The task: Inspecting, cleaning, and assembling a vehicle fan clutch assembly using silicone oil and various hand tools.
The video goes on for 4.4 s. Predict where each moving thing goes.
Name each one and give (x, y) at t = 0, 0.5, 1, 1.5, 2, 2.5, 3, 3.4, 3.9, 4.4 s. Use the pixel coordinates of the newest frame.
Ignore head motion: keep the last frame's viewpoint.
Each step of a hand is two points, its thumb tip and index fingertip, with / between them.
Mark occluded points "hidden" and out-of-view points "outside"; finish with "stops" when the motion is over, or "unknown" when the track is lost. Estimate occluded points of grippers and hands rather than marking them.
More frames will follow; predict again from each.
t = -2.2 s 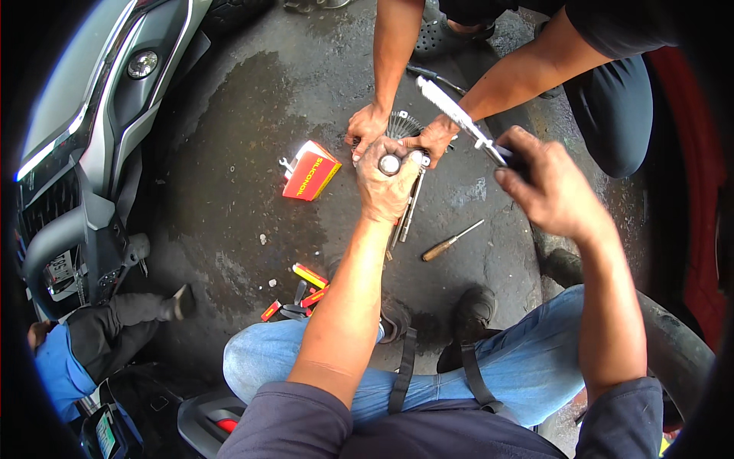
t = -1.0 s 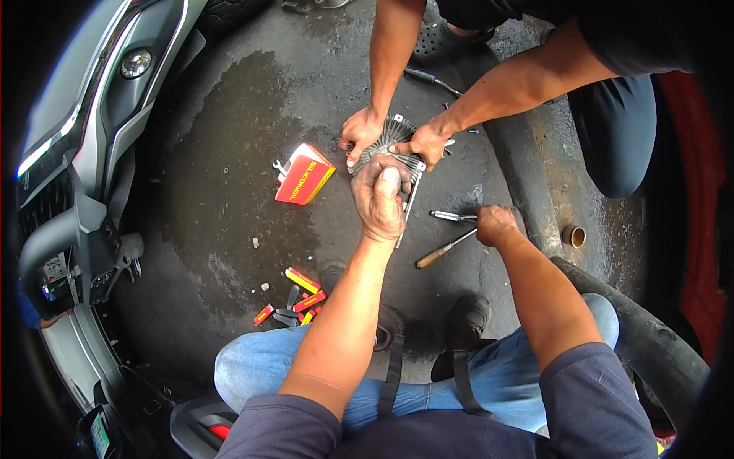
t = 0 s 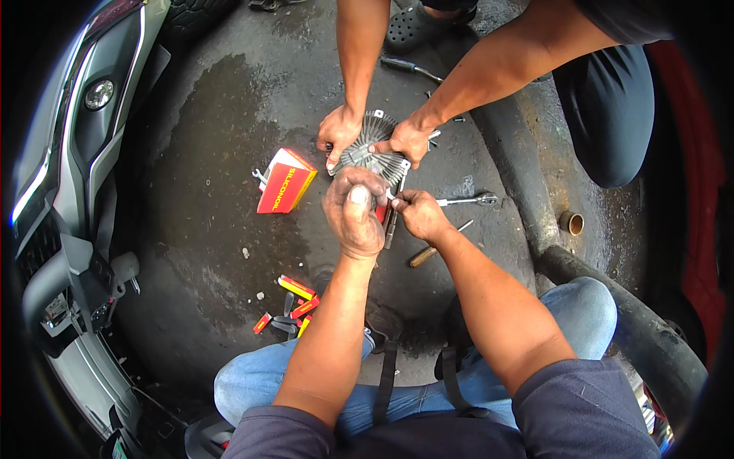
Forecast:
black-handled screwdriver: (359, 197) (348, 201) (358, 202) (358, 197) (361, 196) (372, 200) (361, 203) (372, 195) stops
small silver wrench: (392, 197) (382, 206) (392, 216) (394, 220) (402, 199) (396, 199) (393, 199) (388, 207) (387, 210) (389, 213)
left hand: (357, 188)/(377, 189) (346, 194)/(365, 195) (371, 203)/(384, 206) (355, 187)/(376, 195) (361, 185)/(375, 194) (370, 190)/(387, 195) (354, 196)/(375, 198) (372, 188)/(384, 194) (375, 190)/(387, 196) (380, 192)/(391, 199)
right hand: (395, 200)/(397, 203) (376, 227)/(379, 227) (362, 214)/(358, 218) (395, 236)/(396, 234) (413, 198)/(416, 203) (398, 204)/(399, 211) (385, 217)/(397, 221) (392, 223)/(390, 223) (385, 221)/(387, 225) (382, 222)/(384, 227)

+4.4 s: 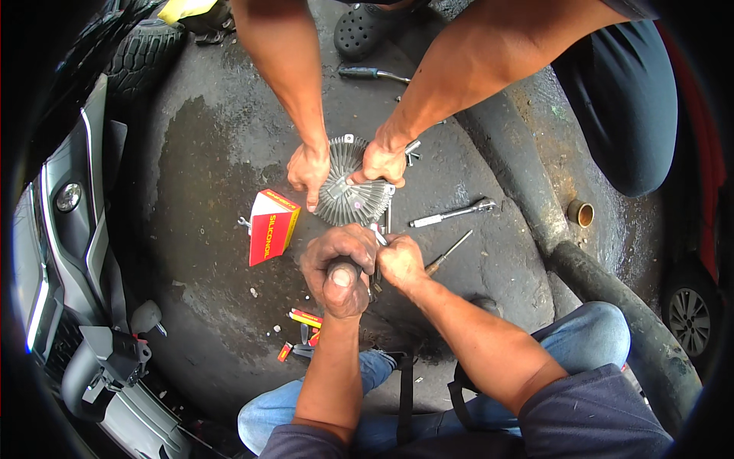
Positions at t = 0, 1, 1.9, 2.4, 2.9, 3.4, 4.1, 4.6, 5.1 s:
chrome ratchet wrench: (453, 213) (453, 213) (441, 215) (405, 225) (291, 324) (315, 334) (457, 227) stops
black-handled screwdriver: (343, 269) (240, 276) (301, 247) (307, 250) (341, 242) (326, 252) (331, 258) (317, 265) (331, 271)
small silver wrench: (381, 239) hidden hidden hidden hidden hidden (459, 211) (379, 230) (375, 234)
left hand: (342, 273)/(364, 259) (187, 268)/(228, 260) (268, 237)/(304, 235) (280, 244)/(316, 234) (375, 222)/(349, 220) (355, 222)/(338, 230) (324, 255)/(346, 234) (309, 264)/(334, 254) (323, 270)/(346, 254)
right hand: (374, 251)/(379, 253) (469, 206)/(460, 197) (467, 212)/(462, 206) (447, 221)/(438, 203) (383, 274)/(370, 252) (387, 273)/(360, 251) (476, 216)/(470, 209) (387, 242)/(388, 249) (375, 236)/(371, 235)

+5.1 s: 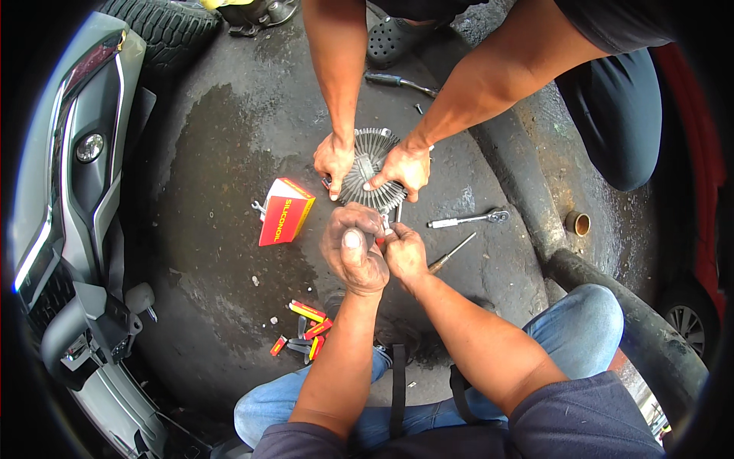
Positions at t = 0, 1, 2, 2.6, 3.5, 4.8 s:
black-handled screwdriver: (356, 238) (351, 235) (359, 231) (363, 228) (294, 233) (298, 229)
small silver wrench: (388, 228) (387, 222) (393, 212) (396, 220) (377, 200) (396, 201)
left hand: (350, 233)/(370, 226) (336, 232)/(366, 223) (352, 231)/(378, 218) (358, 227)/(383, 218) (245, 231)/(298, 221) (267, 230)/(299, 218)
right hand: (388, 229)/(384, 229) (387, 222)/(384, 228) (398, 209)/(404, 219) (395, 216)/(401, 228) (385, 207)/(390, 202) (402, 207)/(399, 201)

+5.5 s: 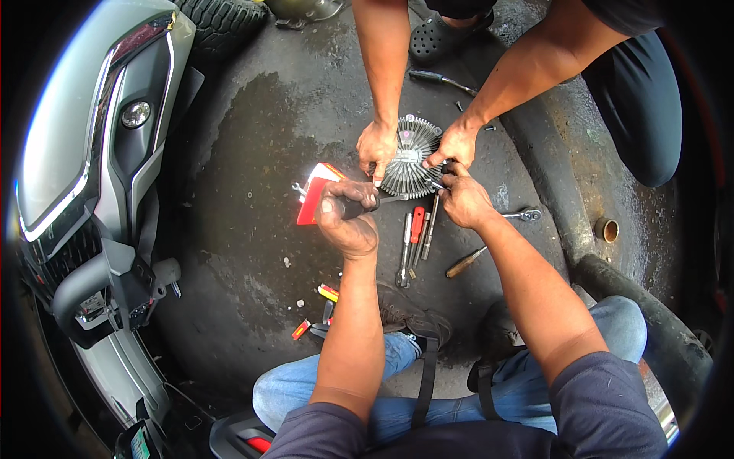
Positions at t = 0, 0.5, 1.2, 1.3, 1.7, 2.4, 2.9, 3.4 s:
black-handled screwdriver: (358, 207) (365, 211) (374, 213) (379, 216) (376, 216) (376, 213) (381, 197) (493, 194)
small silver wrench: (439, 186) (434, 198) (412, 204) (414, 203) (414, 208) (414, 211) (419, 205) (434, 190)
left hand: (326, 199)/(356, 193) (352, 205)/(375, 203) (362, 208)/(388, 202) (364, 210)/(391, 204) (362, 211)/(391, 209) (370, 211)/(397, 211) (369, 186)/(396, 188) (410, 180)/(423, 179)
right hand: (445, 190)/(444, 184) (437, 198)/(438, 200) (420, 200)/(426, 204) (419, 200)/(429, 206) (418, 207)/(427, 217) (413, 212)/(421, 225) (420, 211)/(427, 209) (527, 199)/(530, 192)

